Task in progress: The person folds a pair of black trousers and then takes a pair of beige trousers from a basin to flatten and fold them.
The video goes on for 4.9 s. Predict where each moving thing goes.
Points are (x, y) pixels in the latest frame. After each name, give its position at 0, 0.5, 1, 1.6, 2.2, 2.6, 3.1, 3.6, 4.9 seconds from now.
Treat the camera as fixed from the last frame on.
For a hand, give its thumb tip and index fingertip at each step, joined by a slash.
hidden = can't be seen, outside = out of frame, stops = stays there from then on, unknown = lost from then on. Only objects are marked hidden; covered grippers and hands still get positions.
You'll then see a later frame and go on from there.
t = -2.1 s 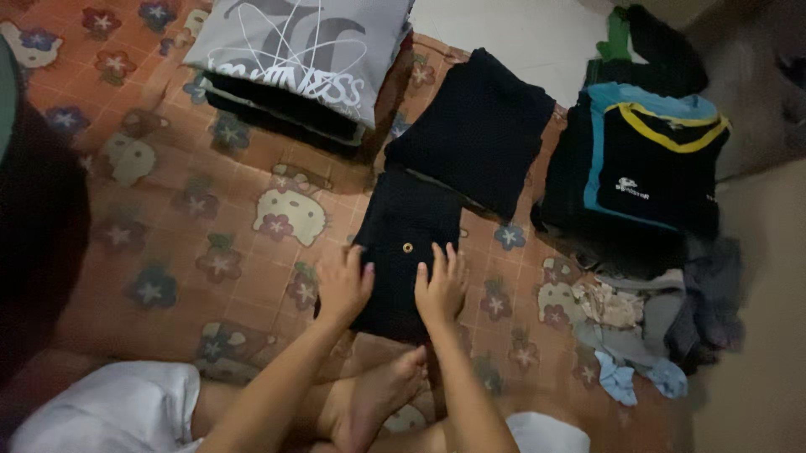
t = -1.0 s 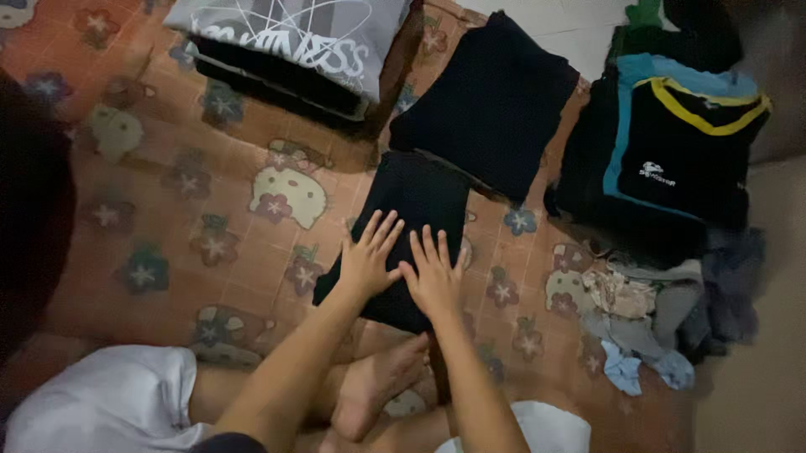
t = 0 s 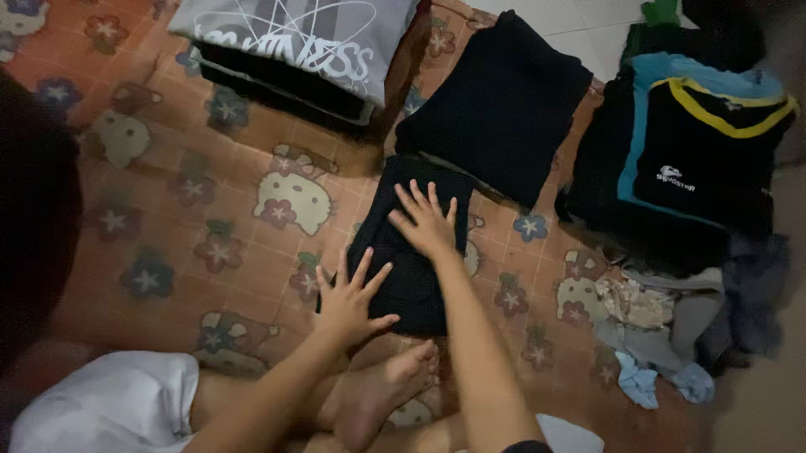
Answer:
black trousers with a small orange emblem: (405, 245) (404, 255) (437, 317) (532, 96) (506, 117) (496, 208) stops
beige cargo trousers: hidden hidden hidden hidden hidden outside outside outside (569, 262)
left hand: (394, 318)/(387, 265) (348, 285)/(323, 277) (367, 291)/(384, 259) (440, 113)/(436, 104) (395, 182)/(389, 158) (174, 279)/(173, 266) outside outside (362, 245)/(363, 212)
right hand: (391, 216)/(399, 186) (422, 286)/(447, 279) (477, 295)/(485, 288) (534, 139)/(546, 139) (464, 202)/(477, 172) (331, 254)/(325, 239) (3, 284)/outside outside outside

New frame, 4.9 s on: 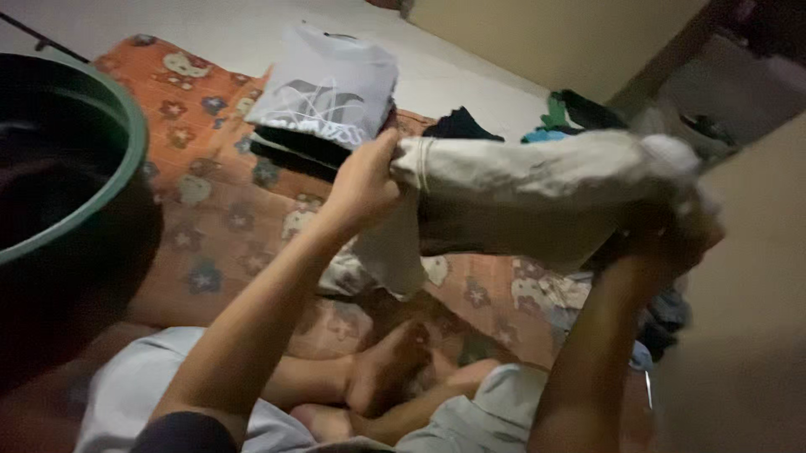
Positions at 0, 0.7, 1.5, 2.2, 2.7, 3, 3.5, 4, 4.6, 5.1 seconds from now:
beige cargo trousers: (504, 201) (390, 286) (411, 310) (408, 327) (405, 319) (402, 328) (407, 335) (413, 331) (402, 339) (400, 343)
left hand: (394, 173)/(395, 151) (299, 326)/(295, 305) (326, 291)/(334, 278) (363, 355)/(374, 329) (341, 309)/(353, 299) (339, 326)/(346, 314) (372, 325)/(390, 332) (366, 341)/(362, 315) (355, 360)/(344, 330) (352, 328)/(368, 332)
right hand: (673, 204)/(682, 194) (437, 322)/(438, 309) (448, 377)/(460, 366) (406, 351)/(392, 311) (401, 359)/(405, 323) (411, 337)/(403, 312) (431, 340)/(413, 327) (432, 336)/(421, 325) (431, 333)/(422, 316) (430, 313)/(426, 304)

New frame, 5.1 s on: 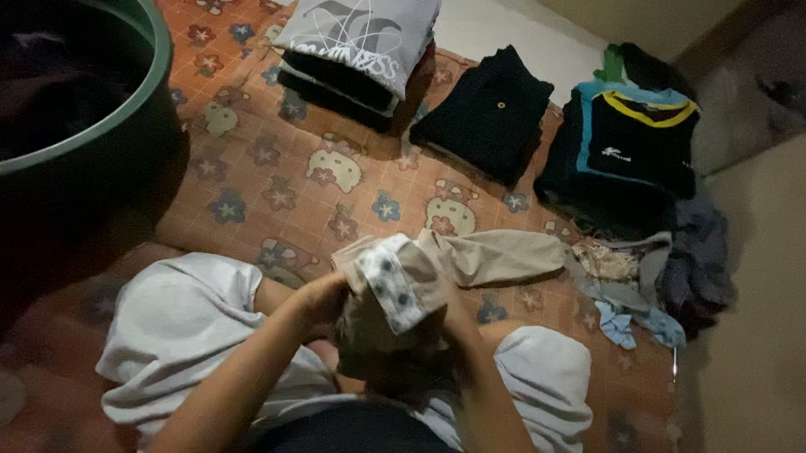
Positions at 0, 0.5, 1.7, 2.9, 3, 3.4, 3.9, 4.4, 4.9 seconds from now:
beige cargo trousers: (409, 296) (409, 284) (403, 286) (402, 277) (404, 280) (419, 285) (410, 287) (405, 280) (411, 276)
left hand: (362, 276)/(378, 282) (382, 282)/(358, 218) (386, 260)/(385, 240) (368, 236)/(384, 236) (387, 258)/(401, 249) (385, 267)/(366, 237) (370, 265)/(378, 260) (379, 249)/(393, 242) (374, 291)/(380, 265)
right hand: (442, 268)/(438, 260) (421, 279)/(432, 254) (402, 308)/(413, 278) (405, 308)/(416, 274) (413, 294)/(419, 264) (454, 245)/(430, 240) (443, 273)/(435, 246) (401, 297)/(404, 271) (457, 261)/(456, 267)

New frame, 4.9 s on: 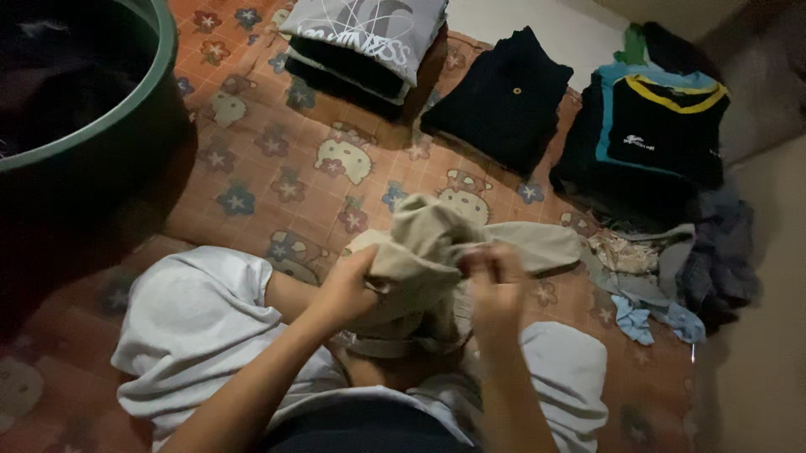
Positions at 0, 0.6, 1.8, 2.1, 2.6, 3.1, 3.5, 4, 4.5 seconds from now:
beige cargo trousers: (422, 268) (422, 265) (411, 275) (411, 272) (410, 268) (424, 274) (397, 263) stops
left hand: (384, 282)/(390, 255) (405, 256)/(396, 238) (370, 237)/(398, 242) (376, 246)/(395, 247) (380, 260)/(402, 256) (369, 256)/(361, 250) (411, 257)/(413, 250) (400, 279)/(398, 271) (336, 242)/(359, 239)
right hand: (470, 253)/(469, 260) (419, 290)/(430, 260) (430, 288)/(428, 281) (436, 292)/(439, 282) (408, 320)/(413, 308) (513, 265)/(520, 257) (410, 308)/(414, 301) (419, 275)/(415, 265) (401, 298)/(396, 275)

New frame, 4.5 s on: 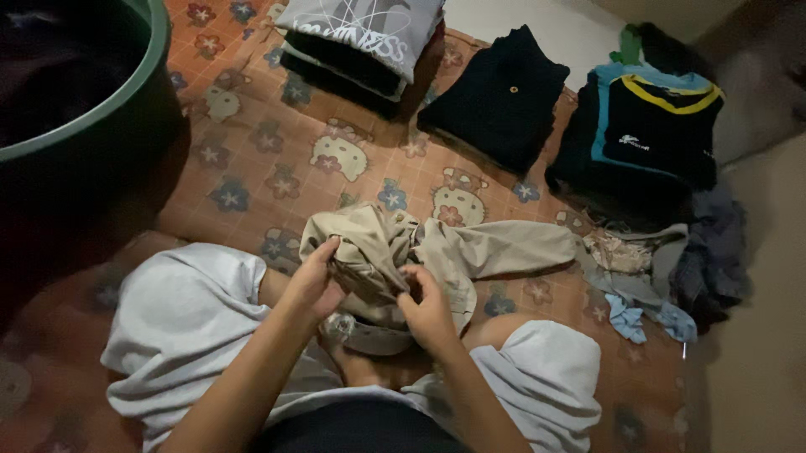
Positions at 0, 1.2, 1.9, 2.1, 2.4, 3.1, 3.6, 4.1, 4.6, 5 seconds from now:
beige cargo trousers: (401, 264) (399, 263) (419, 272) (412, 268) (407, 270) (409, 264) (422, 260) (432, 270) (379, 212) (420, 233)
left hand: (338, 239)/(361, 236) (377, 259)/(372, 273) (360, 280)/(353, 229) (406, 308)/(393, 258) (383, 260)/(400, 272) (385, 267)/(382, 241) (380, 241)/(377, 198) (329, 240)/(333, 236) (263, 141)/(255, 94) (270, 240)/(231, 234)
right hand: (403, 296)/(397, 273) (418, 286)/(423, 269) (502, 250)/(481, 250) (473, 255)/(451, 256) (443, 305)/(443, 278) (445, 297)/(438, 273) (537, 260)/(541, 246) (704, 269)/(681, 247) (703, 286)/(703, 281) (594, 273)/(621, 253)

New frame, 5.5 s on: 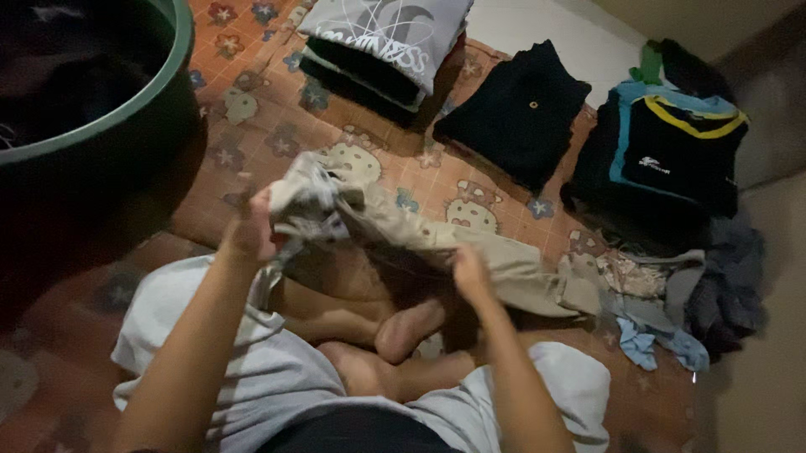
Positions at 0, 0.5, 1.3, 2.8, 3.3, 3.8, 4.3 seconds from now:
beige cargo trousers: (422, 239) (458, 295) (428, 241) (422, 279) (421, 272) stops
left hand: (281, 189)/(285, 179) (370, 261)/(321, 230) (388, 217)/(391, 197) (355, 256)/(386, 255) (354, 256)/(325, 224) (374, 221)/(356, 208) (370, 256)/(378, 239)
right hand: (458, 254)/(452, 249) (589, 289)/(583, 273) (488, 251)/(478, 239) (383, 281)/(377, 272) (432, 265)/(431, 247) (441, 272)/(454, 266) (410, 282)/(418, 264)

